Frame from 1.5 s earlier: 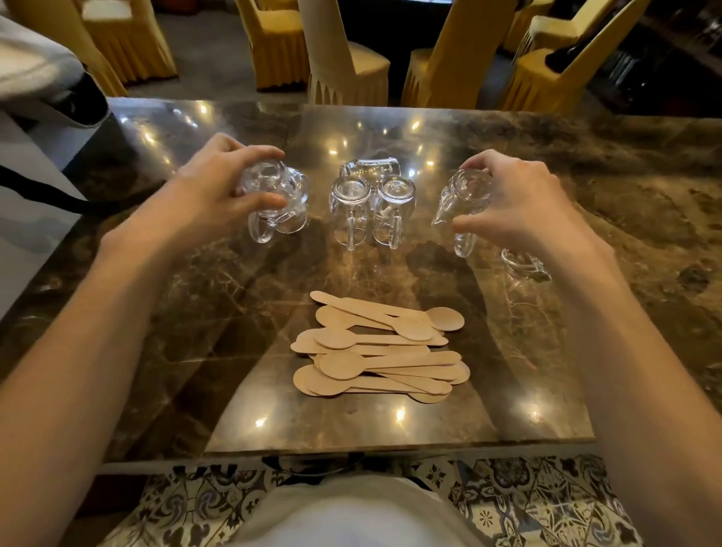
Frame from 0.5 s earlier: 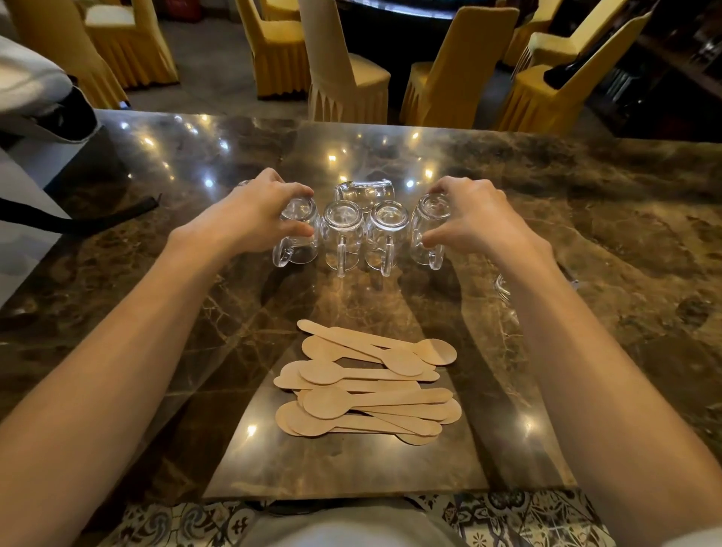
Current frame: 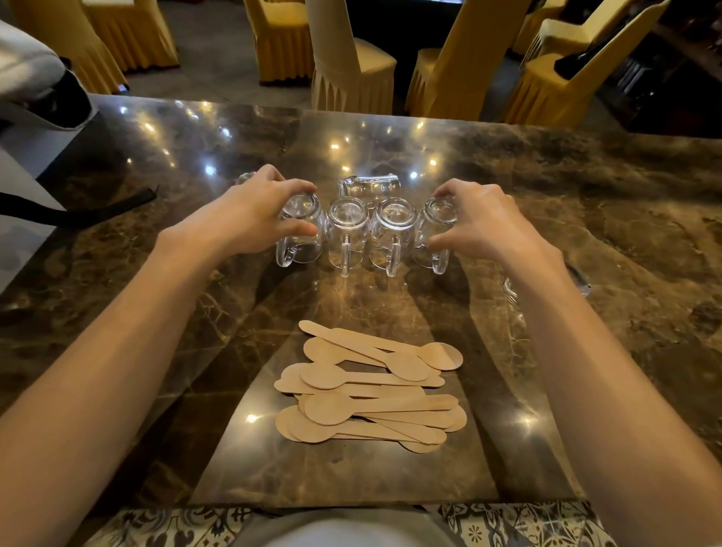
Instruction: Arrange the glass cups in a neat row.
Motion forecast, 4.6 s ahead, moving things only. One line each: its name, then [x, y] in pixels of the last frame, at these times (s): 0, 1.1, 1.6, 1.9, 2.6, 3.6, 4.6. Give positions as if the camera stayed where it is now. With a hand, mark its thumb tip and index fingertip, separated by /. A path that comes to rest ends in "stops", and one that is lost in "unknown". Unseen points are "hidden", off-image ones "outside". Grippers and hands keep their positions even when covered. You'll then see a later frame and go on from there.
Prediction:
small glass cup with handle: [280, 212] [280, 212] [274, 215] [274, 216] [260, 185] [232, 212] [252, 224]
small glass cup with handle: [369, 187] [369, 187] [359, 195] [359, 193] [374, 139] [520, 197] [482, 239]
left hand: [318, 228]/[316, 182] [277, 212]/[309, 176] [272, 217]/[305, 195] [274, 220]/[300, 197] [265, 191]/[284, 159] [212, 220]/[231, 176] [238, 234]/[264, 192]
right hand: [423, 242]/[434, 193] [356, 197]/[332, 158] [368, 207]/[343, 185] [369, 194]/[352, 179] [361, 154]/[373, 109] [517, 221]/[523, 161] [481, 254]/[481, 205]

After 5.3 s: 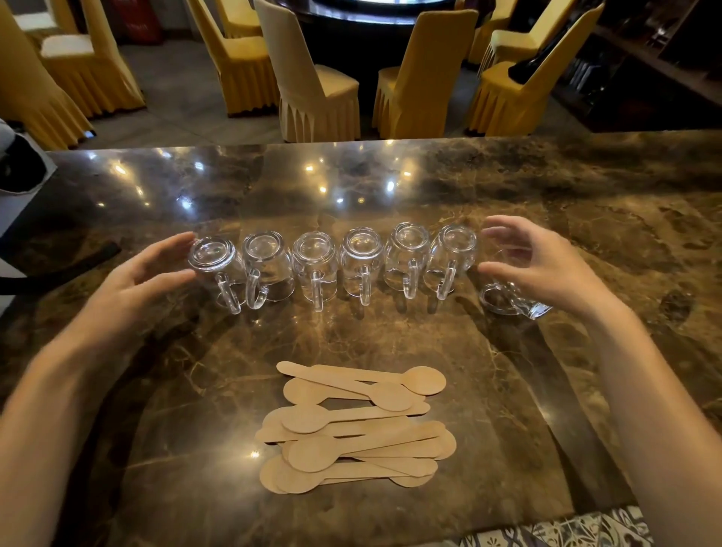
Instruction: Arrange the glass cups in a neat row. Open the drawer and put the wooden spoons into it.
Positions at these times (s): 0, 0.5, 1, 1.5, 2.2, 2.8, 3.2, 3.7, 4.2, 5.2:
small glass cup with handle: [517, 295] [521, 286] [528, 281] [507, 247] [493, 256] stops
left hand: [194, 274]/[193, 237] [217, 350]/[199, 319] [219, 352]/[200, 320] [219, 351]/[200, 319] [218, 349]/[200, 318] [221, 354]/[199, 322] [231, 388]/[212, 347] [233, 453]/[217, 400] [230, 460]/[214, 409] [229, 461]/[217, 411]
right hand: [475, 269]/[482, 218] [501, 314]/[547, 272] [525, 300]/[547, 260] [500, 247]/[501, 210] [486, 258]/[483, 219] [482, 256]/[495, 210] [463, 312]/[472, 280] [395, 430]/[398, 403] outside outside

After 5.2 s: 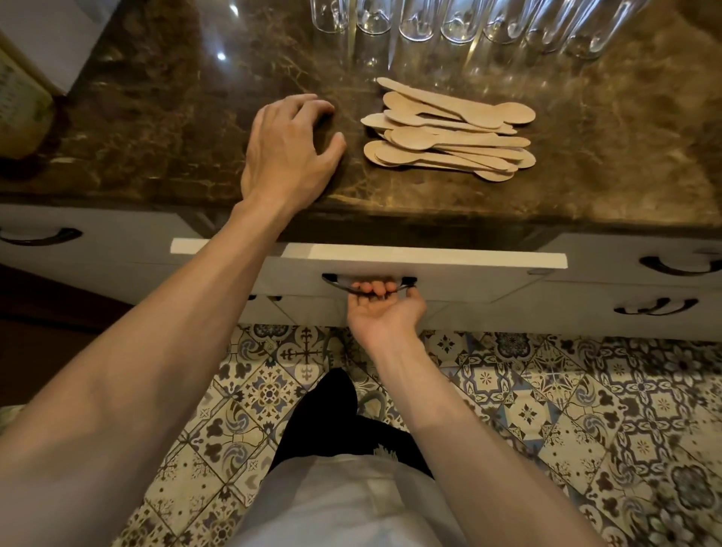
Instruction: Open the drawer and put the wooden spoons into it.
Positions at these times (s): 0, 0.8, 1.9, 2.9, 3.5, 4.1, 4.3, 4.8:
bunch of wooden spoons: [449, 133] [449, 133] [443, 130] [437, 151] [441, 161] [399, 155] [380, 149] [376, 331]
white drawer with black handle: [369, 281] [382, 391] [375, 407] stops
right hand: [404, 281]/[390, 285] [400, 403]/[380, 403] [426, 180]/[445, 84] [428, 171]/[431, 136] [417, 184]/[431, 163] [390, 187]/[397, 158] [363, 204]/[366, 176] [360, 347]/[368, 333]

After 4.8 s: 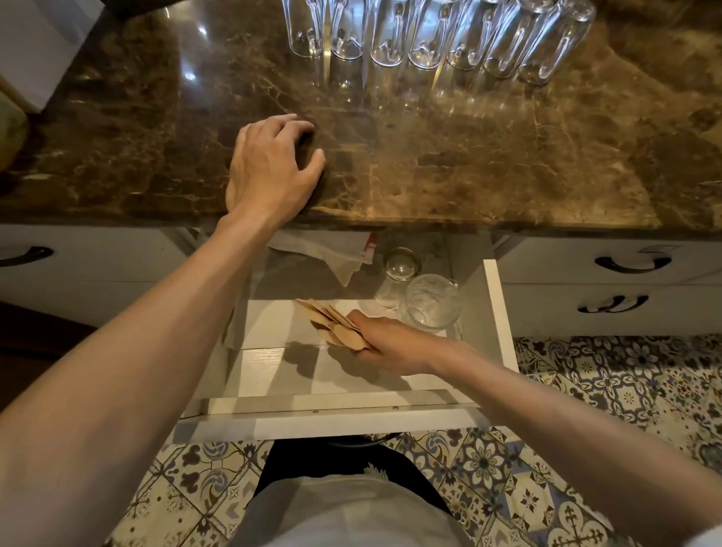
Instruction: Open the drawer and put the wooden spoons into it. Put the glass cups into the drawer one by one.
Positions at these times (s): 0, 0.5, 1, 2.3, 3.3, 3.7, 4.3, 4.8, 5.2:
small glass cup with handle: [305, 26] [305, 26] [305, 26] [305, 26] outside outside outside outside hidden
small glass cup with handle: [349, 27] [349, 27] [349, 27] [349, 27] outside outside outside outside [304, 64]
bunch of wooden spoons: [361, 337] [390, 368] [408, 372] [402, 362] stops
left hand: [321, 145]/[306, 116] [320, 143]/[305, 116] [321, 143]/[306, 115] [320, 145]/[306, 115] outside/[321, 14] [329, 9]/[316, 10] [315, 15]/[305, 12] [296, 40]/[289, 25] [256, 162]/[250, 127]
right hand: [348, 352]/[355, 339] [386, 384]/[388, 366] [448, 371]/[430, 360] [383, 208]/[399, 225] outside/[330, 16] outside/[328, 19] outside/[324, 12] [334, 28]/[327, 50] [325, 165]/[311, 176]

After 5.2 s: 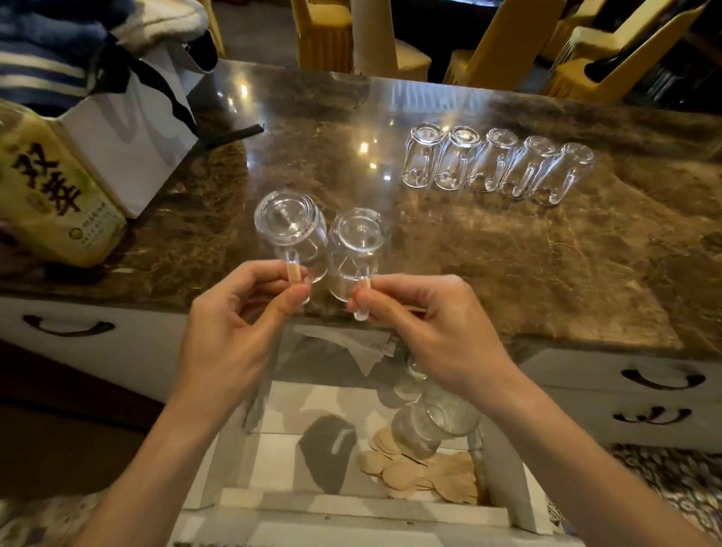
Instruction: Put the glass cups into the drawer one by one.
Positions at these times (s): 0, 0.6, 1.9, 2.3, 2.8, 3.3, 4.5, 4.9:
small glass cup with handle: [293, 233] [293, 373] [281, 342] [279, 341] hidden hidden hidden hidden
small glass cup with handle: [357, 248] [345, 383] [313, 344] stops
small glass cup with handle: [422, 156] [422, 156] [422, 156] [422, 156] [422, 156] [422, 156] [417, 155] [404, 153]
left hand: [308, 291]/[307, 266] [302, 426]/[305, 403] [283, 360]/[283, 362] [290, 361]/[288, 364] [374, 330]/[366, 339] [433, 166]/[417, 157] [426, 164]/[421, 164] [413, 170]/[410, 166]
right hand: [363, 297]/[350, 302] [349, 423]/[344, 427] [309, 365]/[307, 376] [305, 367]/[305, 373] [368, 352]/[376, 368] [457, 175]/[462, 175] [447, 163]/[445, 178] [436, 171]/[435, 184]

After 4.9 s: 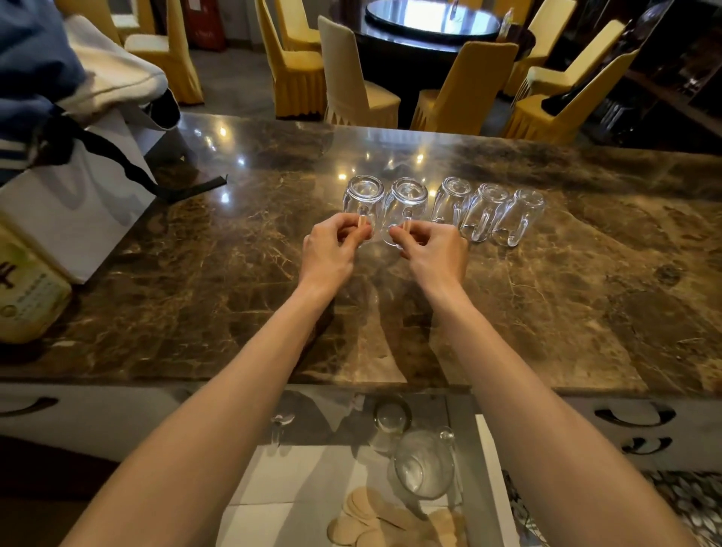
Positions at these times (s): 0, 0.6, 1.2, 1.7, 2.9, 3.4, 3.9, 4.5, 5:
small glass cup with handle: [362, 204] [300, 271] [243, 406] [265, 451] [262, 442] [260, 439] [264, 441] [270, 443] [270, 443]
small glass cup with handle: [404, 208] [354, 270] [305, 395] [312, 439] [316, 412] stops
left hand: [366, 226]/[365, 221] [303, 309]/[305, 297] [248, 477]/[253, 445] [266, 503]/[263, 484] [251, 493]/[253, 484] [263, 481]/[260, 482] [300, 453]/[293, 461] [437, 209]/[441, 210] [457, 212]/[446, 211]
right hand: [389, 226]/[390, 238] [339, 305]/[340, 313] [293, 455]/[298, 453] [297, 488]/[301, 484] [297, 448]/[300, 454] [295, 450]/[302, 452] [321, 464]/[331, 454] [463, 267]/[466, 265] [484, 215]/[491, 219]

